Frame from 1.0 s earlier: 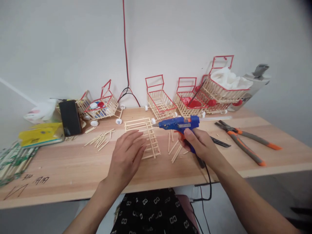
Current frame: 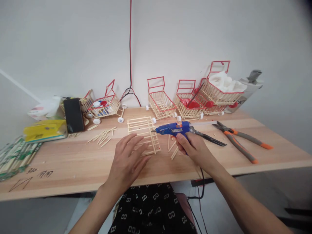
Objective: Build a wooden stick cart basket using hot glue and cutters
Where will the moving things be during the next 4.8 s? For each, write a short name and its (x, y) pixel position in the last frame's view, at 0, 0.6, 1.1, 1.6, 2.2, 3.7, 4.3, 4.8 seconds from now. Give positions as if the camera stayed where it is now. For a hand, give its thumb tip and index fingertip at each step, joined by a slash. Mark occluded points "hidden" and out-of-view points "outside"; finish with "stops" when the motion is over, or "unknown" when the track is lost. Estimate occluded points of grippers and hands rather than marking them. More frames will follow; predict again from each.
blue hot glue gun: (175, 129) (175, 130) (183, 133) (182, 139) stops
left hand: (145, 155)/(149, 146) (148, 155)/(152, 148) (148, 155)/(153, 148) (148, 158)/(155, 150) stops
right hand: (178, 134)/(182, 147) (176, 135)/(183, 149) (183, 139)/(190, 154) (183, 145)/(190, 161) (181, 146)/(189, 162) (179, 148)/(187, 163) (184, 146)/(185, 161) (182, 146)/(184, 160)

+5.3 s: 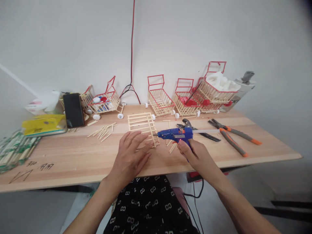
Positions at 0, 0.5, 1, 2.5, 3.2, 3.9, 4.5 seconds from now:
blue hot glue gun: (178, 135) (187, 136) (193, 128) (256, 119) (232, 133) (233, 136) (233, 136)
left hand: (147, 152)/(155, 144) (145, 150)/(151, 143) (145, 135)/(150, 128) (118, 129)/(119, 114) (101, 138)/(104, 129) (103, 139)/(105, 133) (105, 139)/(107, 135)
right hand: (179, 141)/(185, 155) (187, 143)/(187, 155) (199, 134)/(189, 142) (246, 125)/(239, 126) (236, 131)/(241, 121) (151, 139)/(145, 121) (151, 140)/(145, 123)

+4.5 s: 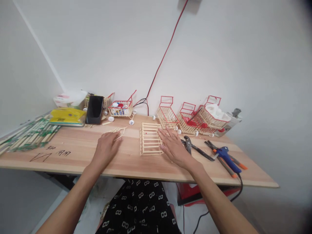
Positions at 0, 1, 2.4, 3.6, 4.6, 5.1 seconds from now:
bunch of wrapped chopsticks: hidden hidden hidden (9, 125) (88, 142) (91, 140)
left hand: (121, 138)/(121, 135) (122, 139)/(121, 136) (112, 138)/(114, 141) (5, 139)/outside (70, 150)/(74, 147) (80, 150)/(76, 150)
right hand: (160, 146)/(157, 131) (162, 144)/(156, 131) (174, 137)/(170, 125) (183, 140)/(178, 135) stops

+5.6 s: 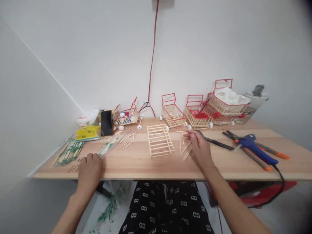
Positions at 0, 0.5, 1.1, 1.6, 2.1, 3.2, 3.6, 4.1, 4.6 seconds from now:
clear glue stick: hidden (48, 160) (45, 165) (50, 170) stops
green-printed chopstick wrapper: hidden hidden hidden (97, 153) (87, 141) (137, 190) (148, 189) (158, 209) (77, 154)
wooden chopstick: hidden hidden hidden hidden hidden (127, 174) (151, 182) (181, 199) (223, 184)
wooden chopstick: hidden hidden hidden hidden hidden (128, 178) (153, 186) (183, 206) (225, 191)
left hand: (96, 161)/(97, 161) (39, 178)/(47, 165) (65, 161)/(68, 160) (92, 155)/(95, 158) (84, 150)/(86, 146) (127, 157)/(130, 169) (154, 190)/(154, 202) (158, 212)/(156, 225) (81, 160)/(85, 157)
right hand: (192, 134)/(186, 131) (193, 134)/(187, 132) (193, 135)/(187, 132) (195, 134)/(188, 131) (196, 134)/(189, 131) (144, 198)/(148, 217) (161, 190)/(157, 180) (204, 183)/(194, 199) (268, 165)/(259, 181)

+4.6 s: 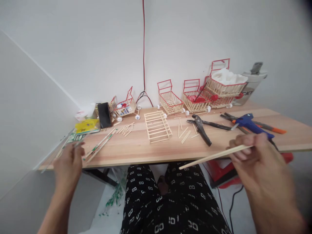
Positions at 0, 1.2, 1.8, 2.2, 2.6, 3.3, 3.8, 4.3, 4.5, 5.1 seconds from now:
wooden chopstick: (217, 155) (175, 150) (185, 140) (162, 158) (156, 159) (154, 122) (158, 120) (161, 120) (160, 121) (162, 123)
wooden chopstick: (217, 157) (172, 151) (118, 134) stops
left hand: (80, 149)/(84, 147) (172, 171)/(174, 179) (115, 137)/(112, 137) (145, 141)/(141, 129) (149, 135)/(149, 134) (150, 102)/(149, 101) (157, 101)/(155, 101) (157, 103)/(155, 103) (158, 105)/(155, 105) (159, 106)/(156, 106)
right hand: (259, 130)/(251, 147) (170, 159)/(173, 168) (185, 136)/(183, 142) (160, 154)/(162, 163) (156, 160)/(158, 168) (171, 95)/(172, 102) (167, 100)/(168, 106) (165, 102)/(166, 108) stops

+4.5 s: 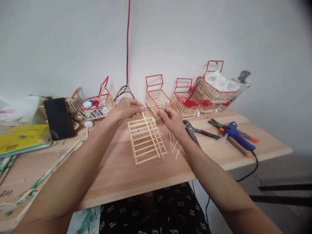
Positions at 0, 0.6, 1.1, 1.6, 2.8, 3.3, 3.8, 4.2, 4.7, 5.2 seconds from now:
black cutters: (192, 131) (192, 131) (192, 131) (192, 131) (192, 131) (192, 131) (192, 131) (192, 131) (192, 134) (203, 121)
wooden chopstick: (151, 133) (152, 134) (153, 135) (153, 135) (153, 136) (151, 139) (161, 119) (150, 112) (149, 106) (148, 105)
left hand: (148, 110)/(144, 110) (148, 112)/(145, 111) (149, 111)/(146, 111) (149, 111)/(149, 110) (149, 112)/(149, 111) (153, 107)/(153, 106) (168, 112)/(163, 114) (158, 108)/(156, 115) (153, 107)/(151, 113) (152, 107)/(152, 111)
right hand: (159, 109)/(158, 115) (158, 110)/(158, 116) (158, 112)/(156, 117) (158, 113)/(155, 119) (155, 116)/(148, 119) (151, 112)/(149, 118) (168, 100)/(170, 109) (196, 120)/(195, 113) (195, 145)/(192, 132) (201, 128)/(196, 128)

